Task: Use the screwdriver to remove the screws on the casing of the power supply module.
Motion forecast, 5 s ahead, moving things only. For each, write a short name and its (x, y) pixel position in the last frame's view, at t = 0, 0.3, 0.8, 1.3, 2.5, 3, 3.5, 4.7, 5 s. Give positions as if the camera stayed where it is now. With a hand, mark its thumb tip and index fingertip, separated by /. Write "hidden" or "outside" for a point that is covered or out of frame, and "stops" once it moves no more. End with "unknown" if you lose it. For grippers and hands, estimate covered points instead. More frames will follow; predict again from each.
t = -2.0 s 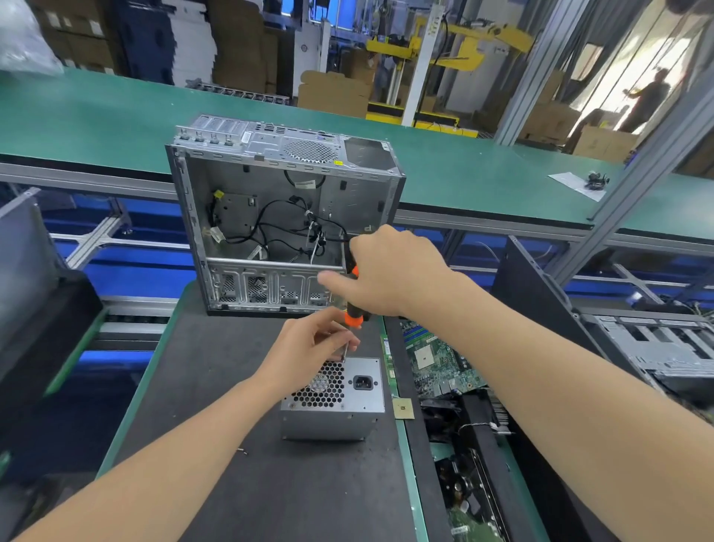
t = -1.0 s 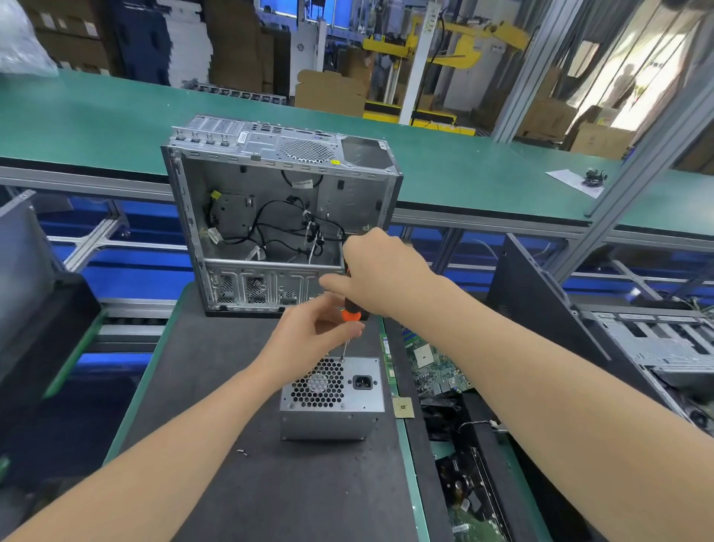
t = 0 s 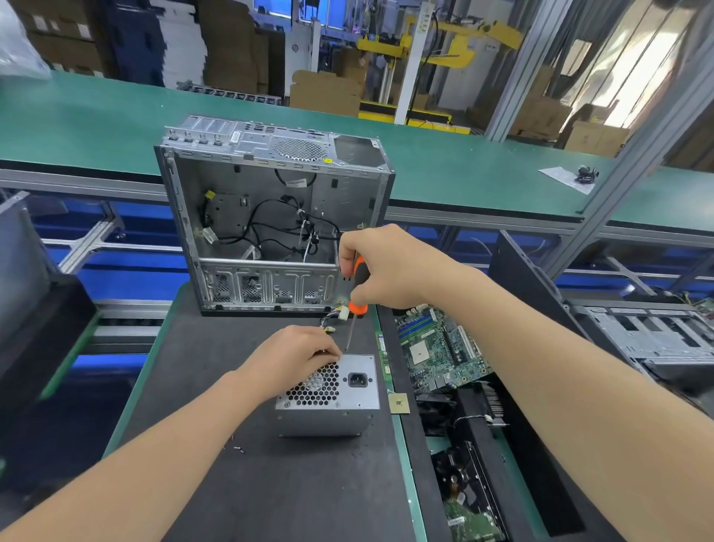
orange and black screwdriver: (358, 305) (357, 304) (337, 300) (276, 339) (305, 356) (296, 360) (282, 363) (275, 358) (270, 363)
left hand: (333, 355)/(338, 355) (339, 353)/(333, 348) (279, 341)/(280, 345) (217, 459)/(217, 465) (277, 409)/(287, 396) (277, 409)/(287, 401) (287, 391)/(298, 394) (285, 418)/(296, 394) (287, 417)/(297, 397)
right hand: (358, 299)/(348, 275) (356, 295)/(349, 274) (336, 289)/(335, 268) (273, 328)/(273, 305) (294, 339)/(295, 320) (289, 344)/(288, 321) (247, 320)/(269, 311) (267, 312)/(283, 316) (252, 352)/(264, 343)

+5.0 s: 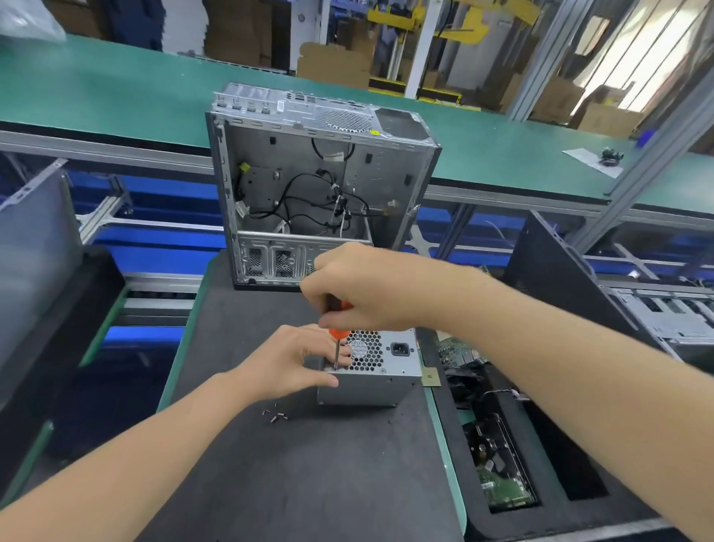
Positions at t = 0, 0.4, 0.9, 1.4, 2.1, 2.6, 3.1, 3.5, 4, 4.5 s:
orange and black screwdriver: (339, 330) (347, 329) (343, 326) (342, 321) (353, 327) (342, 329) (347, 332) (348, 329) (356, 328) (354, 326)
left hand: (339, 384)/(350, 366) (341, 367)/(343, 370) (340, 373)/(342, 374) (336, 371)/(337, 377) (341, 371)/(340, 371) (339, 373)/(336, 374) (339, 370)/(339, 369) (344, 375)/(337, 376) (348, 350)/(353, 352) (341, 359)/(349, 356)
right hand: (322, 318)/(332, 310) (351, 318)/(339, 319) (330, 292)/(342, 292) (319, 296)/(341, 288) (343, 307)/(348, 298) (321, 297)/(336, 300) (328, 271)/(346, 267) (335, 311)/(346, 304) (365, 317)/(339, 308) (328, 290)/(362, 284)

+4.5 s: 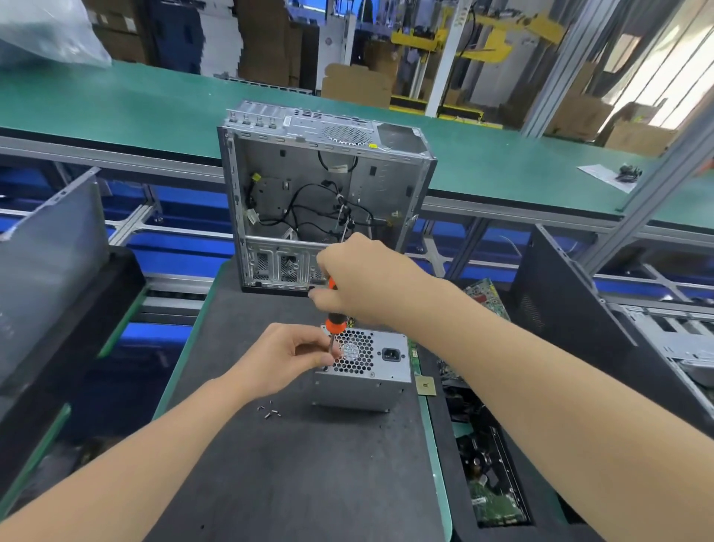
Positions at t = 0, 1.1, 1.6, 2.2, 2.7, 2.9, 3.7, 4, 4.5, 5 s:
orange and black screwdriver: (336, 323) (335, 320) (335, 319) (333, 322) (336, 318) (337, 320) (336, 319) (334, 301) (321, 318) (394, 313)
small silver screw: (327, 366) (327, 366) (327, 366) (327, 366) (327, 366) (327, 366) (327, 365) (316, 345) (270, 411) hidden
left hand: (330, 358)/(336, 355) (329, 359)/(337, 357) (334, 337)/(345, 316) (344, 327)/(349, 329) (339, 323)/(352, 310) (341, 322)/(353, 314) (330, 371)/(324, 371) (312, 349)/(310, 350) (263, 412)/(266, 415) (319, 336)/(331, 333)
right hand: (314, 288)/(344, 283) (328, 301)/(329, 294) (313, 284)/(337, 279) (292, 278)/(341, 273) (337, 308)/(329, 301) (301, 290)/(339, 280) (345, 308)/(321, 299) (344, 291)/(324, 280) (326, 314)/(314, 296) (388, 290)/(395, 287)

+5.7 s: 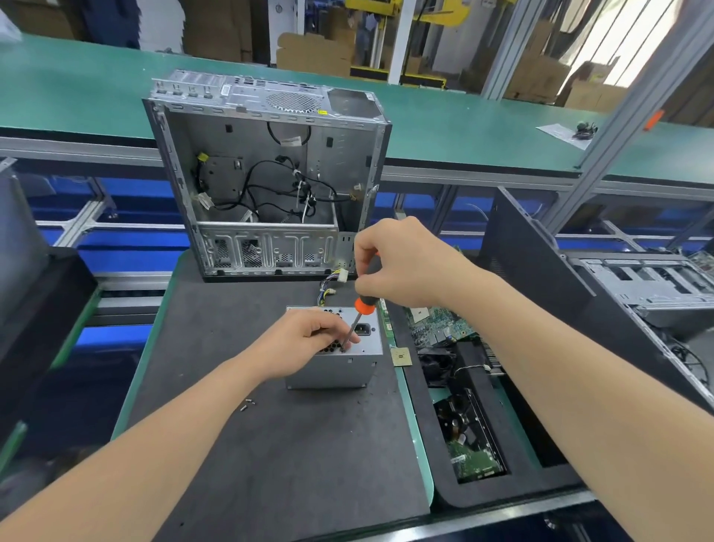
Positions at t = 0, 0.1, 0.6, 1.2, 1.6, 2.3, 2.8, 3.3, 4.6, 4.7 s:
orange and black screwdriver: (366, 303) (366, 302) (349, 308) (350, 308) (352, 314) (351, 326) (352, 308) stops
left hand: (328, 333)/(351, 340) (329, 333)/(351, 340) (342, 337)/(360, 334) (353, 321)/(372, 341) (351, 337)/(360, 363) (351, 341)/(358, 371) (356, 322)/(362, 352) (353, 329)/(359, 356) (354, 335)/(364, 354) (355, 334)/(366, 353)
right hand: (358, 281)/(365, 277) (356, 281)/(364, 278) (347, 298)/(343, 293) (333, 292)/(358, 283) (335, 286)/(336, 276) (333, 313)/(348, 308) (339, 269)/(361, 268) (328, 291)/(340, 280) (350, 306)/(351, 297) (363, 306)/(355, 302)

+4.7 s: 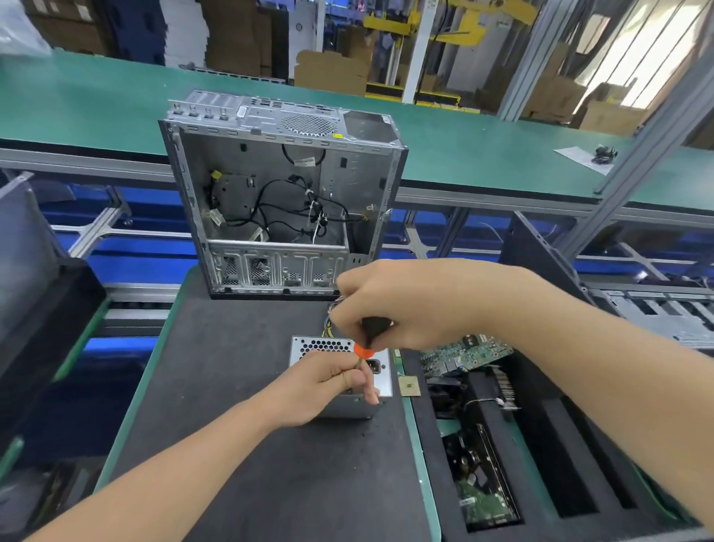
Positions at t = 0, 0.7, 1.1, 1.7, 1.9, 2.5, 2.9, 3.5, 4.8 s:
orange and black screwdriver: (364, 348) (367, 350) (364, 347) (366, 345) (367, 342) (367, 344) (368, 341) (376, 302) (396, 325)
small silver screw: hidden hidden (351, 389) (351, 389) (351, 389) (351, 389) (352, 385) (327, 337) hidden
left hand: (363, 368)/(374, 390) (364, 373)/(372, 391) (344, 371)/(361, 368) (350, 366)/(360, 370) (349, 366)/(361, 370) (351, 373)/(360, 377) (359, 387)/(349, 387) (322, 333)/(316, 345) (340, 335)/(369, 338)
right hand: (373, 344)/(365, 340) (355, 340)/(363, 327) (375, 338)/(360, 341) (339, 304)/(383, 301) (358, 329)/(368, 316) (333, 302)/(377, 302) (381, 320)/(354, 317) (401, 291)/(380, 286) (402, 303)/(400, 305)

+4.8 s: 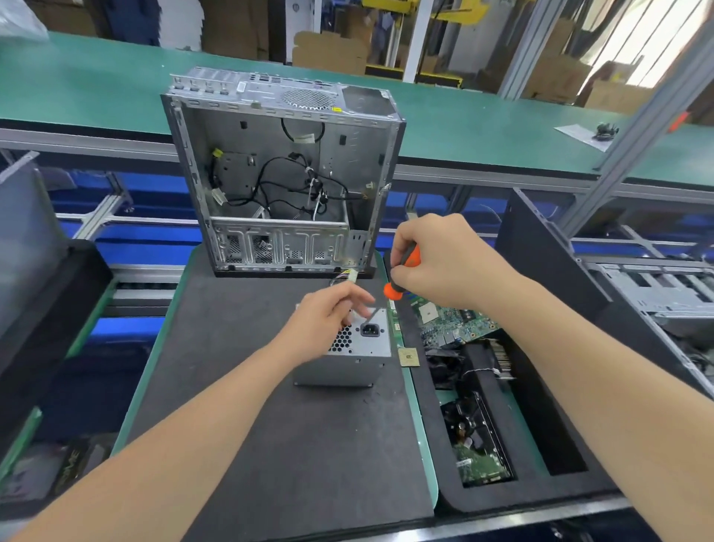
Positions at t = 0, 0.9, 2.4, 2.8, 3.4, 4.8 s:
orange and black screwdriver: (394, 288) (387, 287) (372, 283) (364, 282) (360, 282) (372, 281)
left hand: (342, 303)/(369, 306) (334, 310)/(364, 313) (357, 329)/(367, 327) stops
right hand: (400, 267)/(397, 269) (387, 266)/(388, 266) (357, 242)/(378, 242) (349, 260)/(372, 255) (348, 235)/(366, 238) (349, 258)/(369, 256)

